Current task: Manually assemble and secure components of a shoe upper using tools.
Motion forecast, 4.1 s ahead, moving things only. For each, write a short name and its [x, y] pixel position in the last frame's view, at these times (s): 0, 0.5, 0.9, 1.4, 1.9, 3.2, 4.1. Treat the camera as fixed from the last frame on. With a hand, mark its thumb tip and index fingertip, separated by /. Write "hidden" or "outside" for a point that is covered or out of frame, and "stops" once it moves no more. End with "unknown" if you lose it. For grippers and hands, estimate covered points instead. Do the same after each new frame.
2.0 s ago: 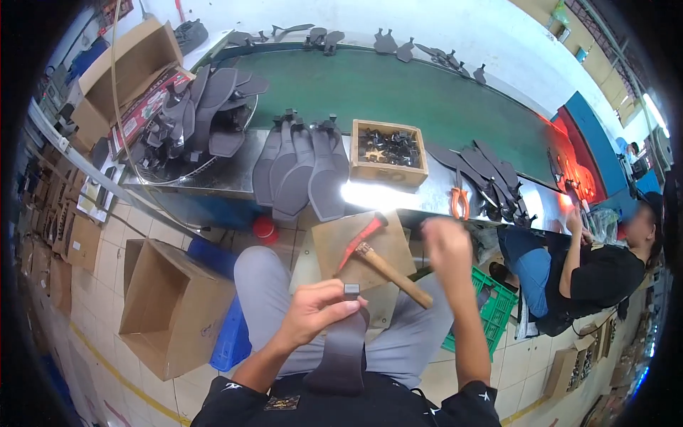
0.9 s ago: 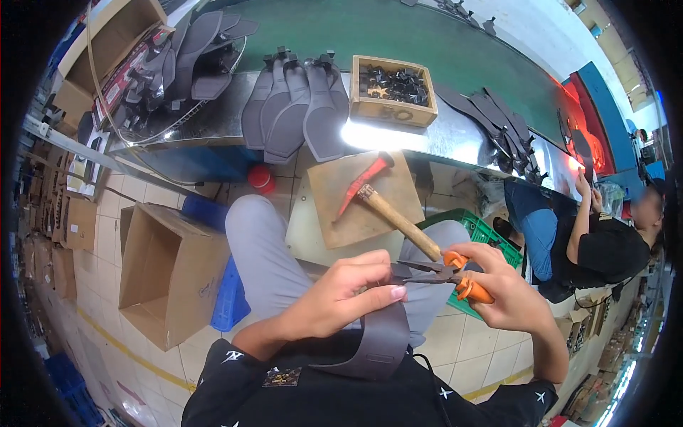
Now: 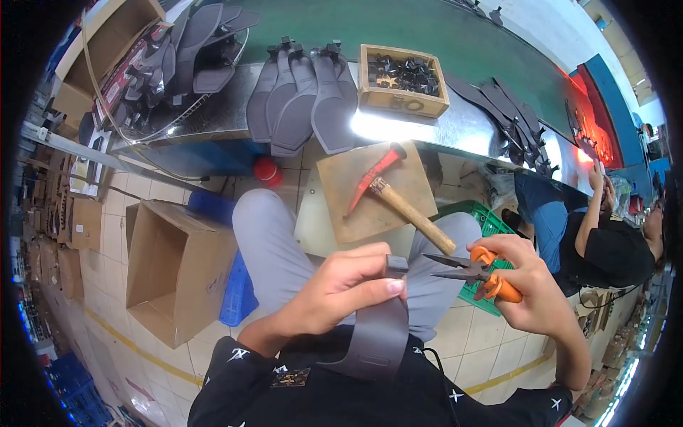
orange-handled pliers: [477, 274] [467, 275] [464, 278] [467, 279] [462, 285] [474, 134] [477, 131]
dark gray heeled shoe sole: [380, 333] [391, 340] [397, 344] [400, 344] [393, 342] [341, 290] hidden
left hand: [393, 284]/[395, 291] [409, 296]/[410, 300] [413, 300]/[412, 301] [415, 298]/[413, 301] [406, 296]/[402, 298] [343, 223]/[351, 213] [320, 96]/[305, 55]
right hand: [498, 299]/[485, 290] [488, 300]/[477, 289] [487, 304]/[477, 293] [495, 302]/[479, 292] [491, 314]/[470, 302] [480, 155]/[488, 140] [546, 95]/[550, 89]

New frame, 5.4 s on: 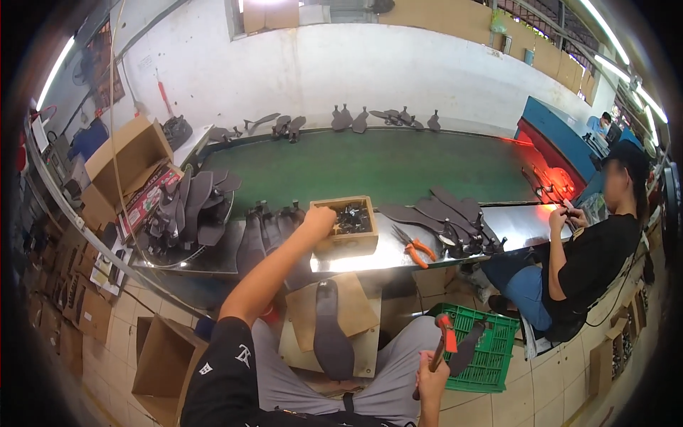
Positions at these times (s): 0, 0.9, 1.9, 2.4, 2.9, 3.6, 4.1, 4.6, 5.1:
red-headed hammer with wooden handle: [441, 347] [382, 284] [346, 287] [350, 311] [401, 323] [343, 322] stops
dark gray heeled shoe sole: [331, 331] [337, 336] [349, 346] [347, 347] [347, 344] [336, 417] outside [289, 365] [198, 223]
small black heel tip: hidden [348, 298] [337, 300] [336, 302] [334, 303] [328, 371] [349, 403] hidden hidden
left hand: [327, 227]/[326, 225] [332, 287]/[321, 275] [337, 308]/[336, 296] [335, 312]/[335, 294] [341, 316]/[331, 281] [323, 385]/[337, 389] [338, 415]/[350, 425] [293, 329]/[297, 324] [192, 213]/[186, 195]
right hand: [424, 354]/[424, 355] [352, 305]/[356, 296] [342, 309]/[343, 298] [356, 336]/[356, 314] [373, 345]/[378, 317] [337, 358]/[324, 350] [349, 415]/[342, 395] [361, 332]/[354, 294] [469, 221]/[478, 217]

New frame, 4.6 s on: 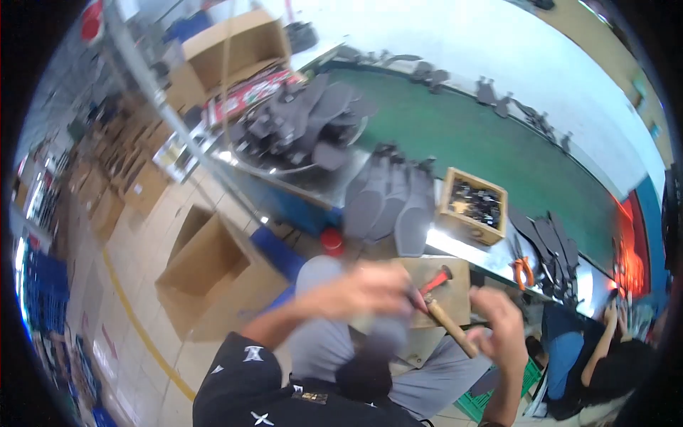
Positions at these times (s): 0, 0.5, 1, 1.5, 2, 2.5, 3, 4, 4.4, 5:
red-headed hammer with wooden handle: [438, 310] [438, 310] [438, 310] [438, 325] [468, 366] [494, 340] [525, 328] [461, 262] [432, 274] [450, 294]
dark gray heeled shoe sole: [379, 347] [303, 137] [316, 134] stops
dark gray heeled shoe sole: [524, 228] [524, 228] [515, 187] [409, 324] [428, 321] [428, 321] [428, 321] [412, 322] [412, 331] [413, 330]
small black heel tip: hidden hidden hidden hidden hidden hidden [476, 313] [436, 270] stops
left hand: [404, 312]/[406, 305] [301, 125]/[299, 103] [468, 227]/[490, 158] [438, 269]/[440, 249] [451, 191]/[452, 187] [460, 190]/[463, 184] [465, 313]/[465, 309] [429, 280]/[431, 267] stops
right hand: [458, 335]/[473, 295] [567, 262]/[573, 262] [510, 220]/[514, 212] [448, 361]/[466, 346] [450, 372]/[453, 372] [474, 336]/[471, 332] [472, 330]/[489, 310] [445, 274]/[446, 266] [443, 289]/[445, 276] [446, 324]/[460, 301]

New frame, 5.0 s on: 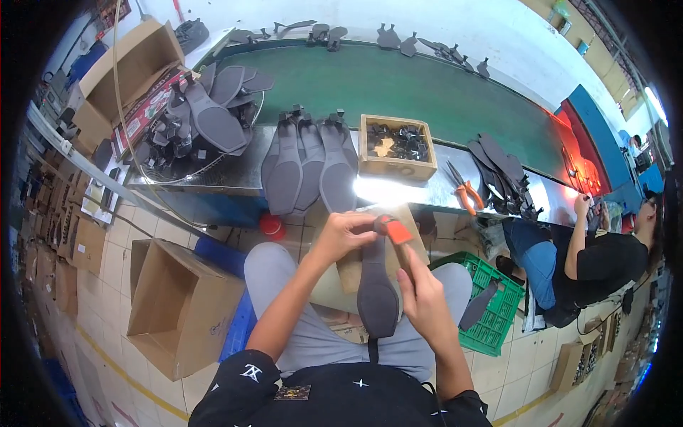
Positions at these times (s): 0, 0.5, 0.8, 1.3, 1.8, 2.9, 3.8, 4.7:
red-headed hammer with wooden handle: [400, 241] [428, 247] [399, 246] [446, 247] [381, 257] stops
orange-handled pliers: [464, 188] [464, 188] [464, 188] [464, 188] [464, 188] [443, 319] [437, 321] [474, 238]
dark gray heeled shoe sole: [377, 288] [375, 286] [376, 285] [377, 287] [370, 381] [385, 370] [387, 369] [368, 377]
small black heel tip: [374, 221] [372, 221] [374, 230] [378, 247] [392, 330] [400, 317] [395, 314] [379, 328]
left hand: [376, 237]/[378, 221] [375, 250]/[371, 204] [373, 248]/[344, 185] [375, 255]/[379, 241] [388, 352]/[398, 356] [397, 334]/[403, 341] [393, 331]/[400, 337] [379, 344]/[385, 355]
right hand: [407, 273]/[413, 246] [420, 281]/[427, 257] [407, 279]/[408, 257] [430, 274]/[432, 257] [406, 291]/[399, 270] [473, 338]/[448, 328] [460, 342]/[446, 328] [478, 263]/[472, 254]

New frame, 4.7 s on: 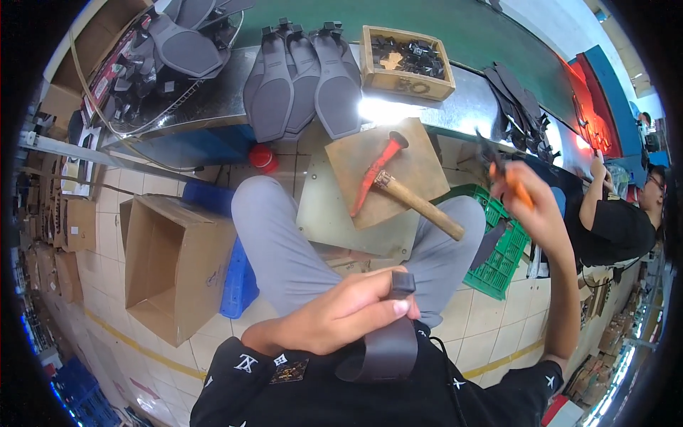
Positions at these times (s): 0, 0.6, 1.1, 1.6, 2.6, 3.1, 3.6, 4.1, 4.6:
red-headed hammer with wooden handle: [397, 189] [397, 189] [397, 189] [397, 189] [397, 189] [493, 246] [509, 263] [566, 225] [546, 228]
orange-handled pliers: [504, 173] [490, 105] stops
dark gray heeled shoe sole: [390, 344] [416, 336] [439, 346] [515, 274] [510, 268] stops
dark gray heeled shoe sole: hidden hidden hidden hidden [413, 275] [413, 213] [412, 192] stops
small black heel tip: [402, 282] [416, 272] hidden hidden hidden hidden hidden hidden hidden
small black heel tip: hidden hidden hidden hidden hidden hidden hidden [504, 221] [476, 224]
left hand: [405, 304]/[408, 315] [418, 299]/[421, 305] [430, 296]/[433, 292] [510, 264]/[518, 207] [414, 187]/[376, 118] [387, 127]/[375, 100] [390, 53]/[388, 50] [481, 237]/[505, 240] [465, 232]/[457, 231]
right hand: [509, 203]/[501, 191] [433, 285]/[407, 241] [422, 301]/[408, 265] [516, 266]/[513, 261] [415, 249]/[449, 147] [467, 280]/[466, 280] [485, 258]/[478, 256] [513, 233]/[510, 199] [473, 243]/[482, 213]

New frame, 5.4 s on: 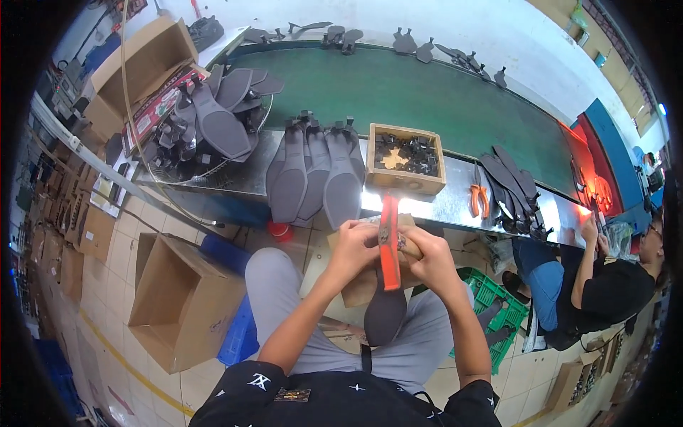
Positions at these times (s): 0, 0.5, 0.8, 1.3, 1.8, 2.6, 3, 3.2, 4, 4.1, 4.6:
red-headed hammer with wooden handle: [393, 243] [436, 234] [422, 252] [479, 277] [392, 265] [398, 276] [398, 276] [398, 276] [401, 289] [427, 295] [479, 345]
dark gray heeled shoe sole: [385, 301] [387, 296] [385, 300] [387, 295] [381, 375] [364, 326] [305, 179] [312, 171] stops
dark gray heeled shoe sole: hidden hidden hidden hidden hidden hidden [522, 174] [520, 175] [353, 306] [355, 309] [377, 275]
small black heel tip: [401, 256] [389, 236] [388, 234] [392, 270] [395, 321] hidden hidden hidden hidden hidden hidden
left hand: [386, 248]/[386, 238] [387, 247]/[387, 231] [385, 246]/[387, 232] [392, 256]/[370, 198] [396, 345]/[388, 341] [359, 322]/[364, 295] [300, 178]/[292, 155] [310, 186]/[299, 157] [348, 252]/[342, 225] [353, 238]/[350, 218] [392, 148]/[394, 140]
right hand: [407, 251]/[400, 234] [423, 261]/[424, 246] [423, 275]/[429, 253] [442, 303]/[449, 281] [410, 278]/[408, 249] [471, 282]/[465, 269] [542, 214]/[549, 213] [530, 184]/[535, 183] [413, 309]/[432, 295] [436, 317]/[446, 319] [458, 342]/[457, 338]

